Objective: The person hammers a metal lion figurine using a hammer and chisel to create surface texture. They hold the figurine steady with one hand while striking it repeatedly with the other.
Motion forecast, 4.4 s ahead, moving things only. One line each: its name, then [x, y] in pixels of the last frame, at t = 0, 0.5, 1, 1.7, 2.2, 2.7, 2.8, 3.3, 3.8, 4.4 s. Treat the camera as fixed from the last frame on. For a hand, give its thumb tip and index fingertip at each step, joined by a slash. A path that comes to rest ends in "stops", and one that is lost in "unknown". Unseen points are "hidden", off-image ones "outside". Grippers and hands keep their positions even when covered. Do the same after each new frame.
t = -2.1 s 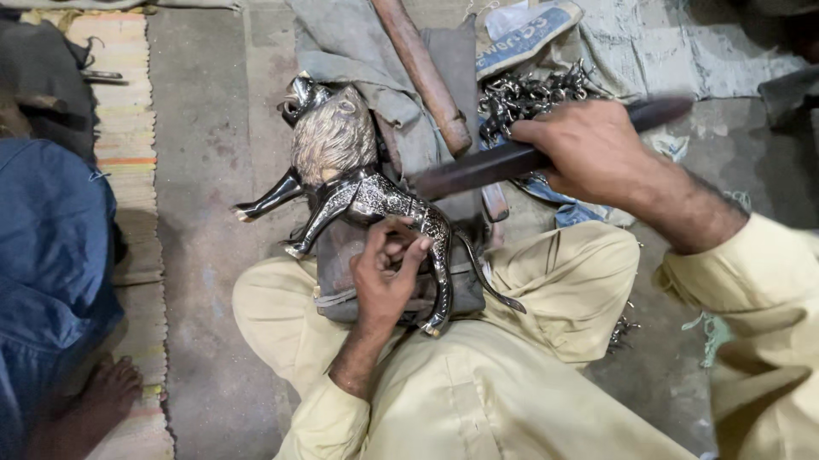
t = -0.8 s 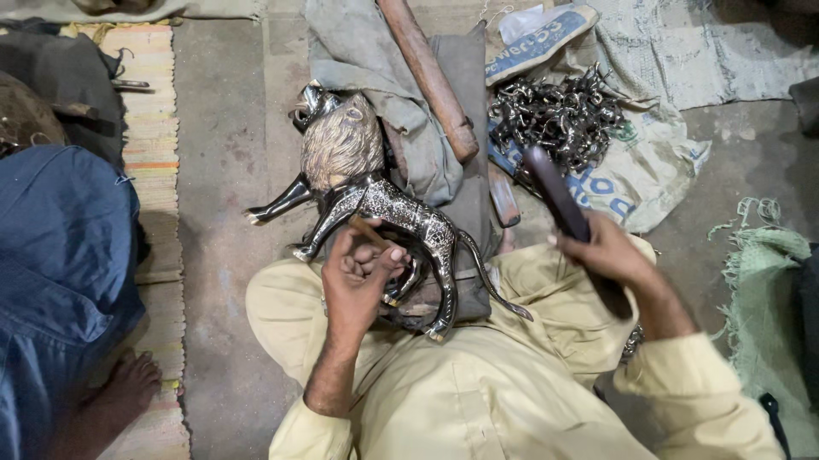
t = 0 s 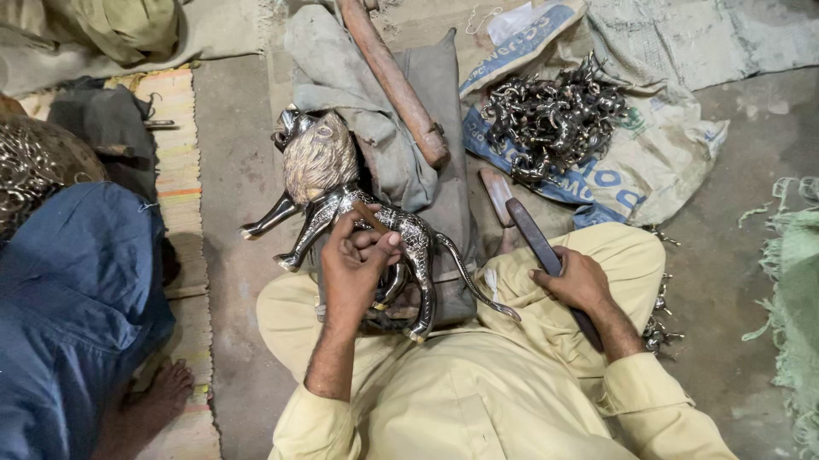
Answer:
dark wooden striking stick: [553, 266] [547, 270] [558, 271] [508, 206] [512, 236] [549, 219] [546, 223] [554, 242] [580, 203] [532, 237]
small brown chisel: [372, 218] [369, 211] [406, 217] [375, 217] [431, 214] [450, 219] [450, 219] [449, 218] [446, 214] [453, 217]
left hand: [393, 238]/[376, 208] [393, 227]/[375, 199] [420, 237]/[407, 208] [399, 228]/[379, 207] [433, 238]/[430, 200] [446, 239]/[452, 207] [446, 239]/[454, 209] [444, 234]/[453, 201] [440, 235]/[446, 202] [447, 237]/[454, 206]
right hand: [531, 274]/[547, 255] [527, 278]/[541, 267] [534, 280]/[535, 262] [498, 237]/[497, 220] [501, 261]/[499, 239] [553, 235]/[547, 195] [551, 244]/[544, 204] [552, 258]/[547, 223] [551, 218]/[567, 201] [519, 256]/[529, 232]

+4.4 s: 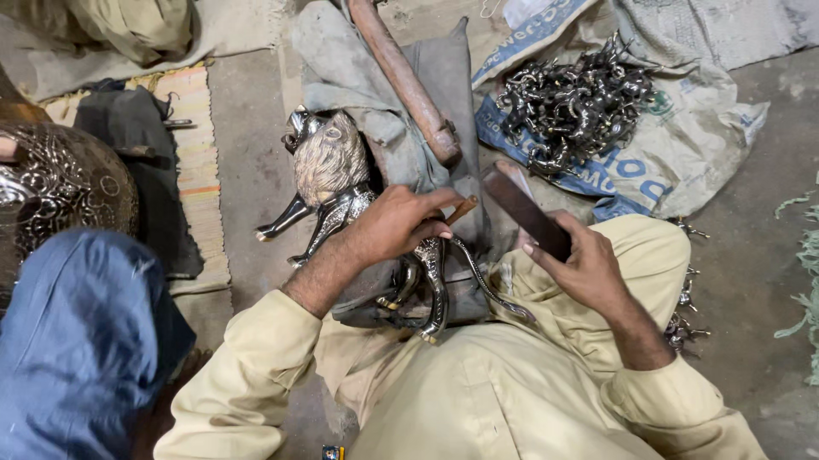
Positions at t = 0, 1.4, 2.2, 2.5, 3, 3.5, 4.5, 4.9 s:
dark wooden striking stick: [544, 230] [564, 220] [508, 197] [504, 148] [494, 147] [505, 139] [506, 133] [527, 135]
small brown chisel: [458, 212] [456, 210] [407, 227] [402, 224] [401, 223] [404, 226] [412, 222] [417, 216]
left hand: [452, 233]/[460, 201] [449, 234]/[454, 199] [420, 233]/[404, 215] [420, 229]/[399, 214] [420, 232]/[402, 221] [421, 233]/[404, 219] [425, 227]/[406, 204] [430, 226]/[411, 203]
right hand: [530, 250]/[541, 225] [562, 238]/[559, 200] [498, 216]/[500, 174] [503, 168]/[478, 142] [496, 168]/[478, 137] [504, 162]/[479, 138] [519, 148]/[504, 124] [529, 157]/[504, 130]

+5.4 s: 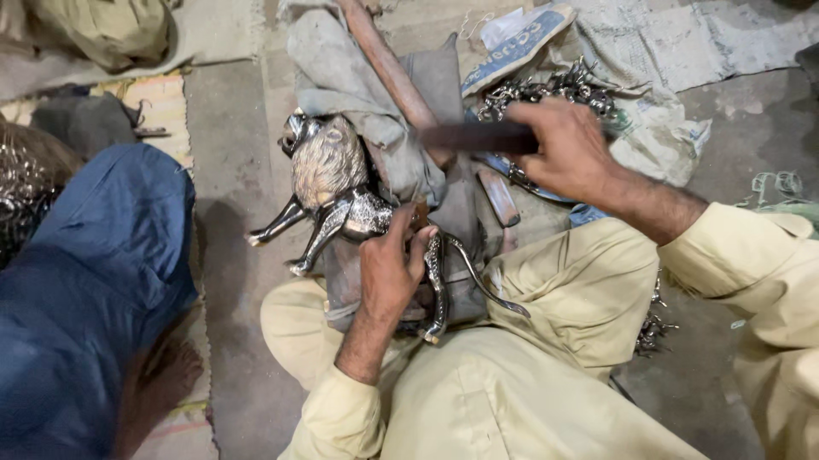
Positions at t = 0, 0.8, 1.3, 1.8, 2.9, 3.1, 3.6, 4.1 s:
dark wooden striking stick: [512, 138] [531, 159] [532, 156] [544, 242] [565, 229] [566, 229] [567, 235] [559, 249]
small brown chisel: [418, 216] [423, 218] [427, 217] [394, 209] [455, 223] [456, 225] stops
left hand: [431, 226]/[412, 202] [431, 232]/[417, 209] [432, 234]/[425, 204] [411, 227]/[405, 194] [452, 245]/[452, 216] [452, 244]/[452, 219] [449, 249]/[459, 220] [448, 249]/[458, 225]
right hand: [521, 153]/[515, 127] [534, 171]/[515, 147] [539, 172]/[531, 142] [529, 258]/[518, 241] [555, 244]/[560, 201] [554, 246]/[565, 209] [560, 255]/[569, 214] [557, 268]/[560, 234]

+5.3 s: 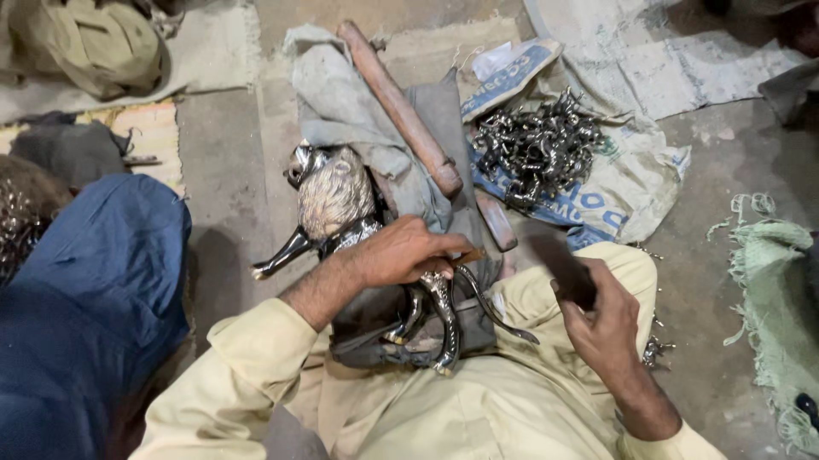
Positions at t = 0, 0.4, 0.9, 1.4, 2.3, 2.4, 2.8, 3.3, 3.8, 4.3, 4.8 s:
dark wooden striking stick: [571, 277] [565, 279] [552, 286] [539, 282] [556, 212] [558, 206] [539, 194] [543, 204] [539, 203] [551, 189] [525, 215]
small brown chisel: [465, 258] [466, 258] [452, 235] [444, 208] [450, 222] [448, 221] [445, 219] [445, 218] [447, 220] [448, 225] [405, 203]
left hand: [453, 273]/[471, 246] [448, 275]/[468, 252] [452, 245]/[467, 220] [442, 233]/[444, 195] [450, 244]/[451, 208] [448, 243]/[449, 207] [448, 240]/[443, 207] [448, 241]/[442, 210] [444, 240]/[446, 206] [446, 243]/[449, 209] [420, 223]/[409, 195]
right hand: [558, 286]/[572, 263] [566, 295]/[573, 265] [556, 308]/[558, 270] [521, 308]/[528, 291] [532, 240]/[537, 222] [534, 236]/[539, 217] [548, 215]/[544, 181] [546, 221]/[538, 188] [545, 221]/[544, 192] [538, 218]/[552, 194] [528, 241]/[532, 218]

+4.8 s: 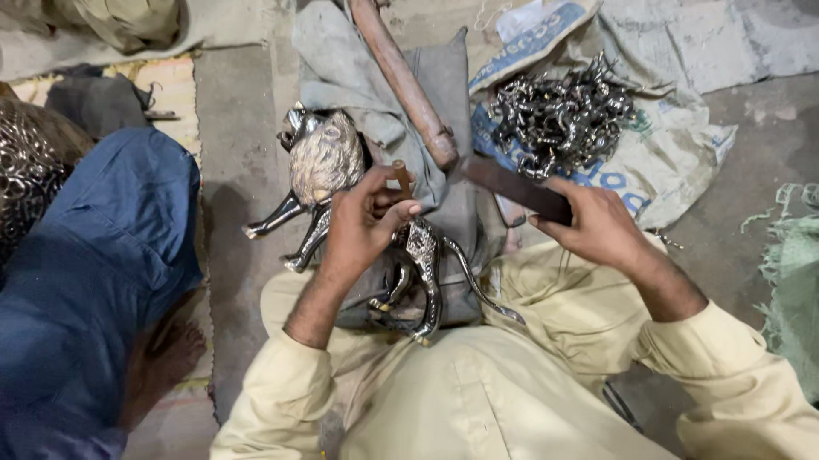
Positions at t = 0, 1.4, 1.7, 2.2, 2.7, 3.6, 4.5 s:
dark wooden striking stick: [537, 198] [477, 152] [461, 133] [474, 100] [489, 139] [510, 158] [511, 171]
small brown chisel: [403, 183] [413, 202] [413, 204] [414, 207] [415, 205] [419, 209] [409, 196]
left hand: [417, 204]/[409, 174] [423, 225]/[403, 206] [424, 219]/[407, 186] [423, 222]/[407, 187] [423, 223]/[410, 192] [422, 228]/[416, 195] [426, 221]/[412, 194]
right hand: [538, 225]/[545, 201] [486, 165]/[470, 142] [460, 152]/[466, 131] [460, 145]/[472, 133] [476, 160]/[485, 140] [524, 174]/[508, 146] [516, 197]/[523, 177]

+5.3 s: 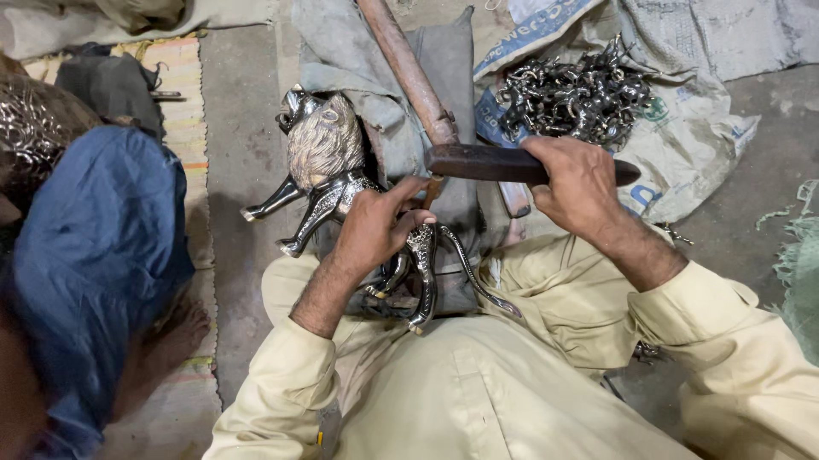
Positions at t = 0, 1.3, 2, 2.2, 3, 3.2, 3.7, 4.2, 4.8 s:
dark wooden striking stick: [531, 166] [539, 176] [550, 163] [536, 159] [522, 166] [505, 167] [516, 117] [498, 121] [507, 109]
small brown chisel: [430, 195] [416, 202] [428, 207] [427, 208] [385, 197] [390, 215] [393, 214] [391, 217] [378, 210]
left hand: [435, 217]/[429, 182] [429, 221]/[420, 186] [434, 229]/[427, 196] [432, 227]/[429, 192] [407, 212]/[390, 185] [412, 219]/[391, 203] [413, 217]/[393, 207] [409, 217]/[391, 203] [396, 217]/[379, 198]
right hand: [541, 176]/[524, 139] [547, 195]/[532, 163] [561, 173]/[540, 143] [555, 175]/[547, 146] [528, 196]/[527, 160] [500, 187]/[502, 155] [490, 129]/[478, 120] [496, 136]/[472, 116] [507, 137]/[480, 109]

